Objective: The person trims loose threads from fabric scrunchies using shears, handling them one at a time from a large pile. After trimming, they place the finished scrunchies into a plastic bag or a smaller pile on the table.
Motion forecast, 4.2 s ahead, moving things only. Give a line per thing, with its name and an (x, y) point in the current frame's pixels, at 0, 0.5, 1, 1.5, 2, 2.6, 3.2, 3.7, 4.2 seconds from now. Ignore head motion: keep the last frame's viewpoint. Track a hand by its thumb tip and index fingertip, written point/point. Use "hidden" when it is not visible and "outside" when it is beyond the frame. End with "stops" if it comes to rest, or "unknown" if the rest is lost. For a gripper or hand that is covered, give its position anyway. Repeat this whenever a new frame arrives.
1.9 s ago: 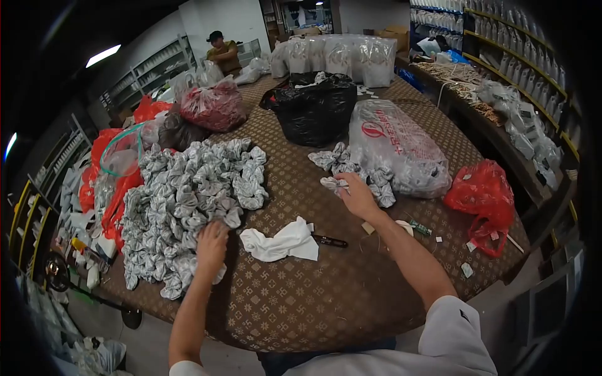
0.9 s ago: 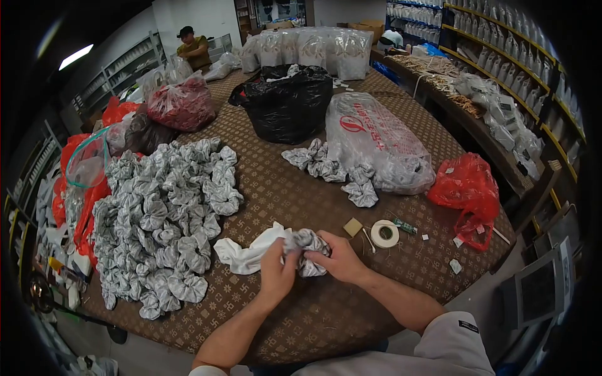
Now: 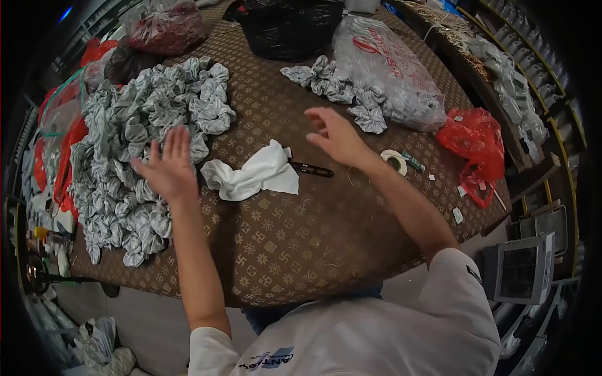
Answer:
grey patterned scrunchie: (331, 86) (280, 133) (300, 165) hidden hidden hidden hidden hidden hidden
grey patterned scrunchie: (297, 74) (297, 74) (297, 74) (297, 74) (296, 141) (310, 158) (307, 158) (308, 163) (262, 132)
left hand: (135, 157)/(158, 137) (264, 144)/(252, 122) (260, 144)/(270, 148) (127, 162)/(145, 146) (263, 143)/(258, 140) (282, 158)/(281, 152) (269, 145)/(280, 145) (283, 156)/(285, 164) (244, 141)/(239, 120)
right hand: (311, 140)/(309, 113) (294, 112)/(287, 104) (329, 138)/(324, 141) (264, 106)/(265, 91) (288, 135)/(277, 130) (351, 128)/(342, 120) (346, 130)/(333, 127) (328, 139)/(316, 138) (309, 171)/(307, 158)

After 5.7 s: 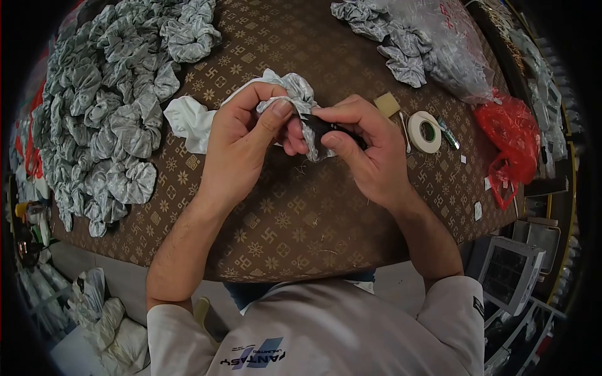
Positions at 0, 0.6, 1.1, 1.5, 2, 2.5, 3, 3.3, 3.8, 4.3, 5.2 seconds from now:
black thread shears: (331, 132) (349, 90) (340, 108) (340, 108) (340, 108) (340, 108) (340, 108) (340, 108) (340, 108) (340, 108) (361, 111)
grey patterned scrunchie: (357, 15) (357, 15) (353, 7) (305, 106) (309, 126) (312, 148) (322, 110) (318, 116) (309, 125) (63, 54) hidden
grey patterned scrunchie: hidden hidden hidden (330, 43) (330, 43) (330, 43) (330, 43) (330, 43) (330, 43) (322, 40) (272, 103)
left hand: (282, 97)/(294, 103) (41, 124)/(42, 94) (255, 94)/(256, 85) (282, 103)/(284, 85) (264, 90)/(269, 87) (291, 121)/(281, 105) (336, 157)/(309, 108) (290, 111)/(302, 107) (263, 103)/(277, 95) (222, 67)/(208, 40) (251, 97)/(279, 94)
right hand: (322, 140)/(320, 116) (350, 101)/(347, 81) (337, 20)/(339, 5) (304, 104)/(302, 86) (346, 110)/(337, 103) (338, 117)/(345, 109) (339, 132)/(323, 120) (353, 99)/(370, 67) (348, 113)/(335, 104) (331, 52)/(333, 32) (346, 92)/(339, 96)

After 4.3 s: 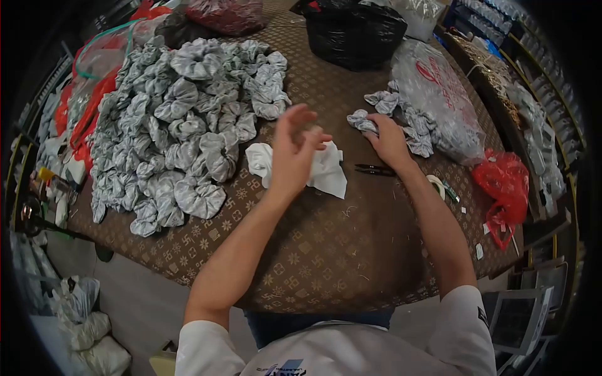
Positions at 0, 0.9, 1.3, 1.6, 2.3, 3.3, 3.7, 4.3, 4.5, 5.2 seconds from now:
black thread shears: (374, 170) (390, 171) (398, 170) (387, 157) (380, 170) (388, 178) stops
grey patterned scrunchie: (362, 121) (335, 161) (364, 179) (351, 182) (348, 187) hidden hidden hidden hidden hidden
grey patterned scrunchie: (382, 100) (382, 100) (382, 100) (382, 100) (382, 100) (381, 100) (346, 163) (342, 170) (341, 172) (347, 185)
left hand: (322, 129)/(306, 108) (326, 153)/(343, 155) (363, 168)/(361, 165) (358, 163)/(357, 156) (358, 168)/(358, 162) (291, 116)/(285, 109) (352, 165)/(353, 146) (304, 126)/(322, 132) (301, 126)/(310, 152) (353, 159)/(354, 157)
right hand: (369, 131)/(371, 116) (382, 158)/(377, 161) (372, 174)/(375, 172) (386, 163)/(379, 145) (376, 175)/(369, 157) (381, 115)/(390, 99) (360, 171)/(359, 152) (382, 177)/(373, 160) (376, 178)/(369, 160) (374, 176)/(374, 170)

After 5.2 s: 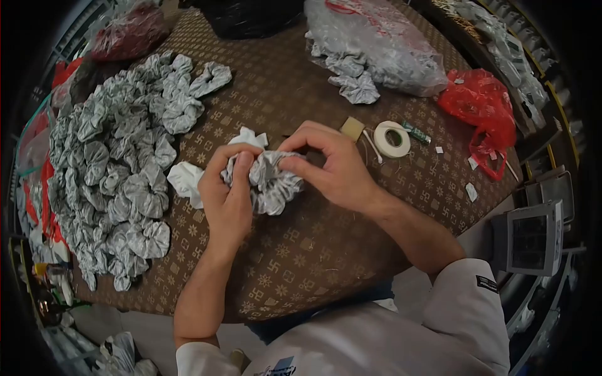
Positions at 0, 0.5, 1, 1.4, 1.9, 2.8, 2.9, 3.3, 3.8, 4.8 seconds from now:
black thread shears: (309, 156) (309, 156) (299, 140) (295, 156) (298, 161) (303, 125) (303, 125) (306, 122) (311, 119) (295, 156)
white cloth: (190, 180) (190, 180) (190, 180) (190, 180) (190, 180) (190, 180) (190, 180) (183, 113) (199, 134) (199, 134)
grey patterned scrunchie: (268, 179) (266, 179) (250, 168) (251, 176) (254, 183) (210, 124) (223, 130) (116, 77) hidden hidden
grey patterned scrunchie: (357, 87) (357, 87) (357, 87) (357, 87) (357, 87) (340, 98) (325, 110) (333, 117) (252, 155) (267, 184)
left hand: (250, 154)/(254, 149) (268, 167)/(262, 157) (257, 158)/(247, 152) (263, 167)/(253, 156) (268, 174)/(259, 161) (183, 139)/(155, 121) (200, 135)/(163, 111) (123, 75)/(105, 53) (251, 152)/(245, 143) (271, 168)/(266, 158)
right hand: (286, 163)/(286, 155) (283, 165)/(283, 153) (301, 139)/(299, 131) (284, 162)/(273, 143) (285, 171)/(273, 150) (338, 76)/(340, 64) (334, 80)/(333, 74) (353, 91)/(351, 82) (310, 116)/(316, 97) (289, 167)/(276, 147)

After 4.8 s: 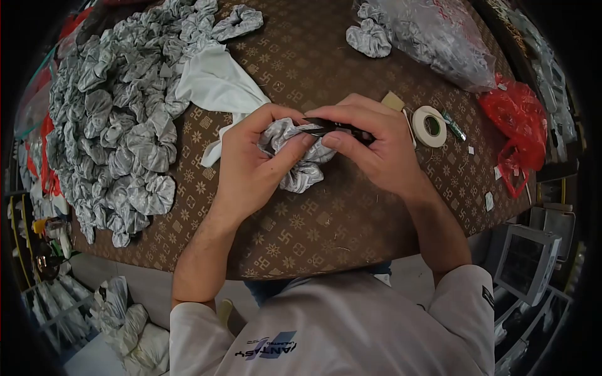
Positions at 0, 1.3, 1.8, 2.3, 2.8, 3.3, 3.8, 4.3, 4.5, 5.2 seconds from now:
black thread shears: (337, 130) (358, 131) (350, 121) (345, 129) (342, 132) (346, 121) (371, 92) (346, 125) (348, 113) (326, 121)
grey patterned scrunchie: (296, 153) (309, 142) (302, 147) (302, 155) (305, 162) (307, 145) (308, 146) (301, 144) (307, 153) (293, 154)
left hand: (306, 137)/(302, 124) (312, 146)/(299, 84) (297, 127)/(296, 117) (297, 128)/(301, 122) (301, 129)/(309, 125) (299, 127)/(298, 120) (300, 127)/(297, 119) (302, 125)/(298, 120) (303, 130)/(307, 124) (291, 123)/(296, 119)
right hand: (328, 141)/(317, 115) (332, 147)/(332, 143) (337, 128)/(328, 102) (336, 141)/(328, 119) (334, 143)/(328, 124) (325, 137)/(322, 115) (348, 100)/(344, 98) (323, 132)/(322, 126) (324, 126)/(323, 119) (328, 131)/(318, 106)

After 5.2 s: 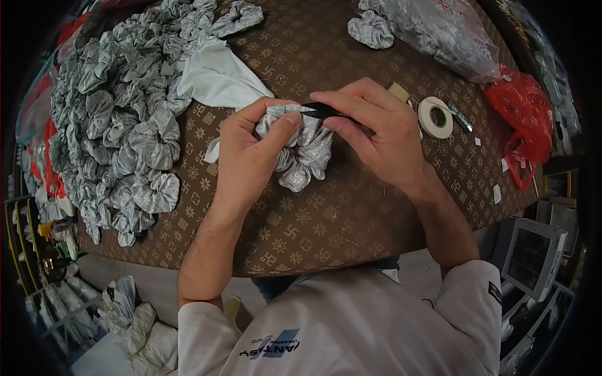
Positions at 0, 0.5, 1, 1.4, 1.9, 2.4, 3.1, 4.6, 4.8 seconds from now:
black thread shears: (329, 112) (355, 100) (350, 115) (338, 113) (339, 115) (358, 98) (366, 82) (381, 84) (384, 84)
grey patterned scrunchie: (371, 30) (371, 30) (371, 30) (371, 30) (371, 30) (371, 30) (371, 30) (294, 90) (299, 91)
left hand: (294, 115)/(299, 111) (294, 113)/(299, 110) (300, 117)/(302, 108) (299, 116)/(301, 106) (300, 116)/(305, 113) (291, 116)/(290, 111) (93, 49)/(73, 39) (231, 63)/(245, 68) (246, 63)/(262, 70)
right hand: (333, 122)/(321, 97) (343, 106)/(337, 82) (321, 137)/(325, 126) (334, 125)/(325, 98) (336, 125)/(327, 104) (347, 105)/(338, 85) (349, 87)/(357, 75) (343, 101)/(343, 87) (352, 96)/(347, 88)

